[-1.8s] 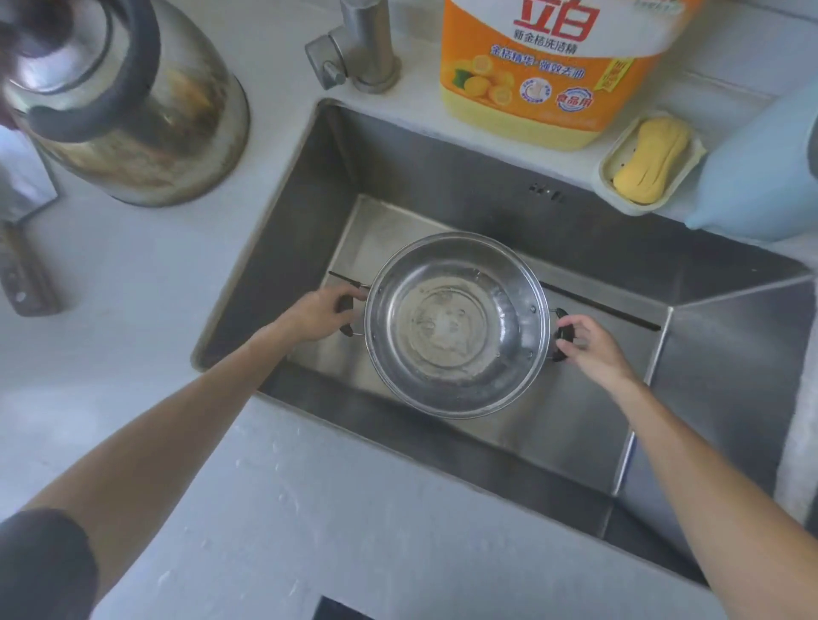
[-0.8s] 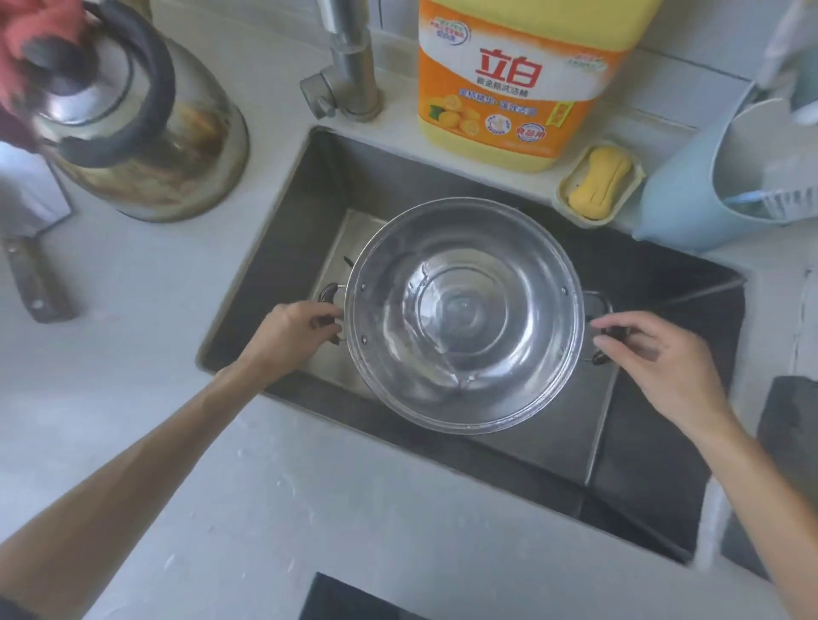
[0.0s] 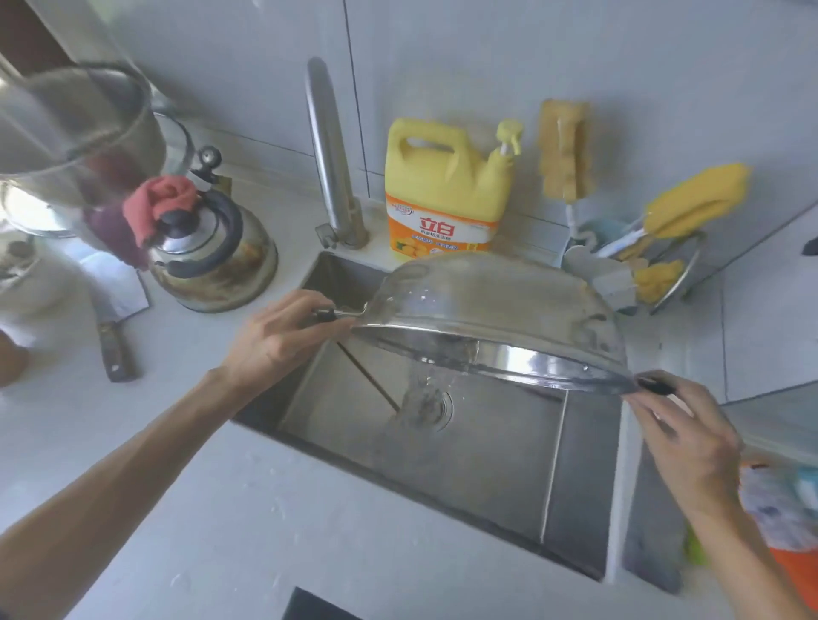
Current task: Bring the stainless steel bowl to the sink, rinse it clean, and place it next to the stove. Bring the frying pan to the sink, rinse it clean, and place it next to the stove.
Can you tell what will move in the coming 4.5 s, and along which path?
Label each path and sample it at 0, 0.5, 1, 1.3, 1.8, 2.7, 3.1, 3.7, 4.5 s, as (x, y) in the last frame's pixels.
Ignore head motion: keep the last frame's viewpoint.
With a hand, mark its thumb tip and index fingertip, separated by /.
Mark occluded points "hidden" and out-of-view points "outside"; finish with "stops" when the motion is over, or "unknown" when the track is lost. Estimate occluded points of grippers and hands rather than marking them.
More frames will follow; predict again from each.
stainless steel bowl with black handles: (492, 326) (537, 323) hidden hidden hidden hidden hidden hidden hidden
left hand: (326, 326)/(349, 314) (366, 310)/(374, 304) unknown
right hand: (639, 388)/(634, 387) (732, 422)/(723, 421) unknown

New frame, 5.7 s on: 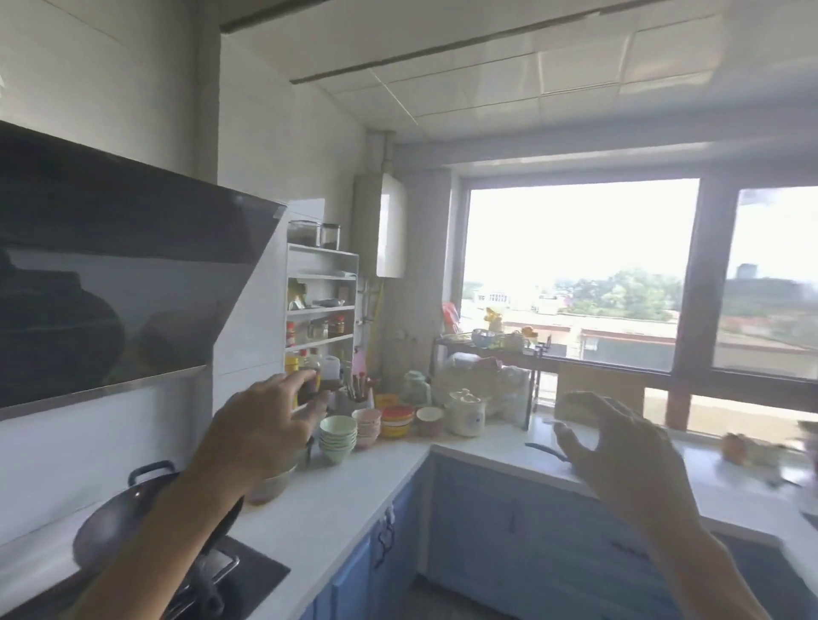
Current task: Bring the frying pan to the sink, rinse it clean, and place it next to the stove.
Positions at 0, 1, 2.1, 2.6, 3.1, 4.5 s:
black frying pan: (562, 455) (562, 455) (562, 455) (619, 457) (798, 455) outside
left hand: (334, 385)/(322, 364) (580, 355)/(576, 358) (568, 458)/(569, 453) (577, 449)/(579, 449) (739, 464)/(749, 461) outside
right hand: (556, 428)/(558, 399) (678, 381)/(677, 375) (637, 469)/(635, 465) (654, 471)/(646, 468) outside outside

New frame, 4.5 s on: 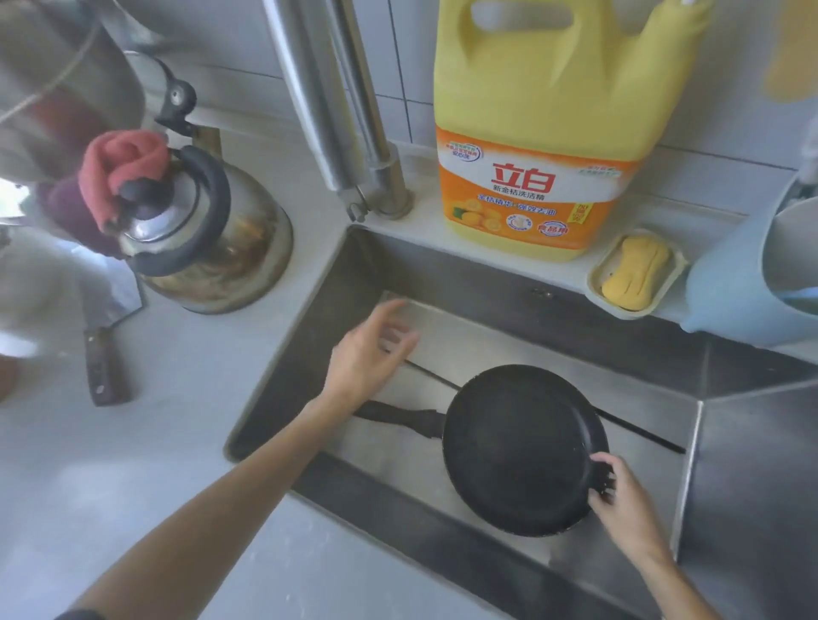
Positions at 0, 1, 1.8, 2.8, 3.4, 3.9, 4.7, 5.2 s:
black frying pan: (524, 449) (523, 448) (451, 404) (415, 386) (433, 355) (423, 390) (421, 361) (459, 333)
left hand: (417, 335)/(405, 302) (398, 441)/(399, 407) (289, 426)/(299, 409) (230, 410)/(238, 388) (271, 437)/(272, 410) (240, 420)/(250, 395) (245, 426)/(255, 393) (249, 355)/(263, 328)
right hand: (592, 500)/(585, 461) (594, 499)/(583, 461) (538, 393)/(514, 368) (508, 399)/(493, 360) (534, 351)/(514, 316) (520, 399)/(507, 365) (520, 381)/(526, 333) (538, 374)/(548, 335)

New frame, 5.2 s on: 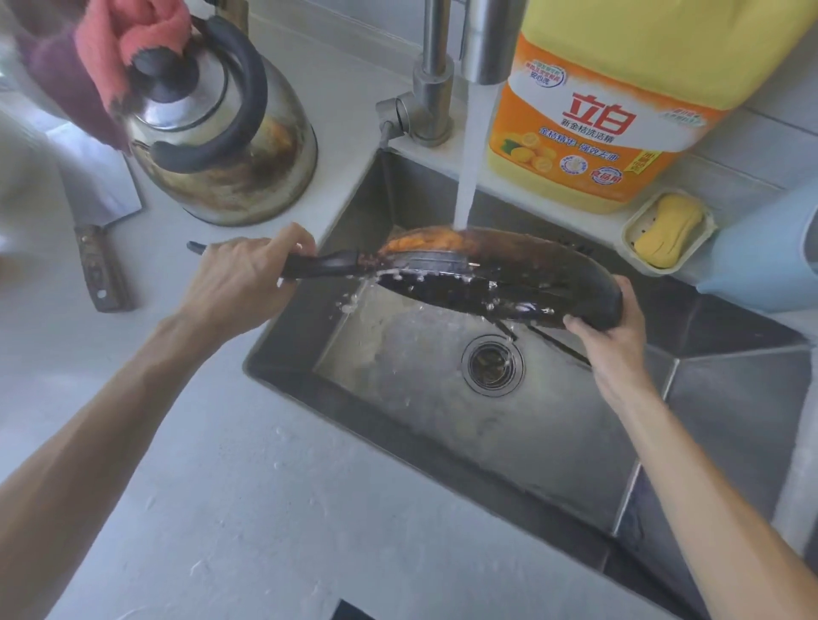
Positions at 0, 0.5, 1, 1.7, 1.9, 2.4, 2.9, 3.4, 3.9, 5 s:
black frying pan: (496, 275) (481, 308) (441, 295) (463, 268) (453, 275) (450, 303) (446, 282) (424, 317) (430, 290) (447, 287)
left hand: (282, 274)/(300, 247) (328, 302)/(321, 290) (292, 286)/(286, 267) (321, 325)/(318, 305) (299, 296)/(289, 270) (307, 347)/(300, 328) (284, 300)/(270, 277) (277, 368)/(267, 350) (242, 321)/(237, 292) (276, 310)/(279, 288)
right hand: (563, 321)/(585, 284) (556, 318)/(572, 274) (519, 316)/(520, 288) (558, 256)/(561, 221) (539, 298)/(546, 260) (533, 268)/(531, 244) (536, 309)/(540, 270) (507, 275)/(504, 250) (522, 327)/(521, 287) (527, 320)/(532, 277)

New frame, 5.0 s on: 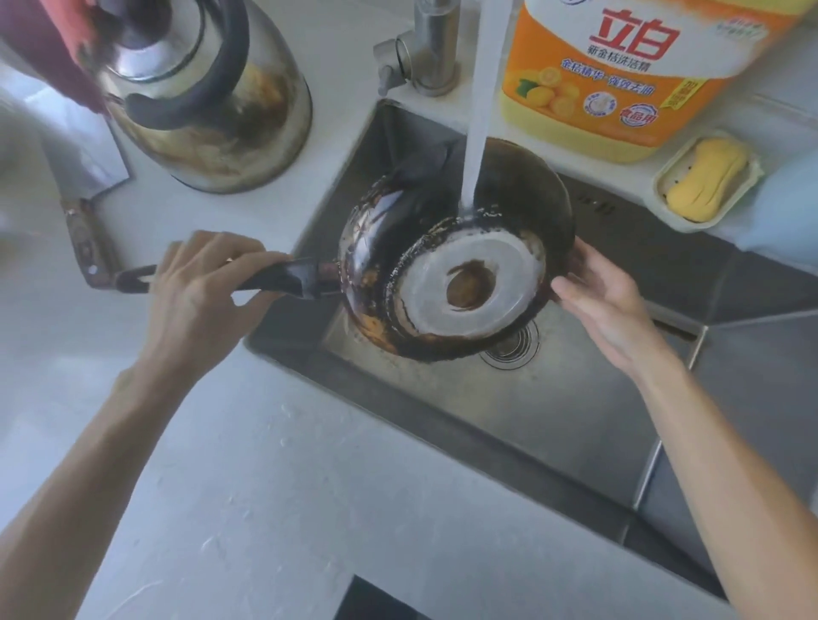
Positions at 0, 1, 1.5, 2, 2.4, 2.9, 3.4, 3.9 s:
black frying pan: (458, 249) (497, 297) (554, 331) (543, 346) (541, 347) (541, 349) (540, 348) (612, 355)
left hand: (273, 280)/(275, 256) (352, 304)/(352, 284) (433, 314)/(430, 302) (433, 328)/(437, 317) (432, 186)/(430, 164) (414, 84)/(422, 100) (419, 330)/(416, 310) (425, 332)/(416, 323)
right hand: (547, 283)/(550, 237) (593, 314)/(574, 289) (637, 358)/(620, 325) (620, 374)/(604, 346) (619, 376)/(600, 347) (618, 377)/(603, 349) (607, 386)/(595, 346) (692, 419)/(695, 397)

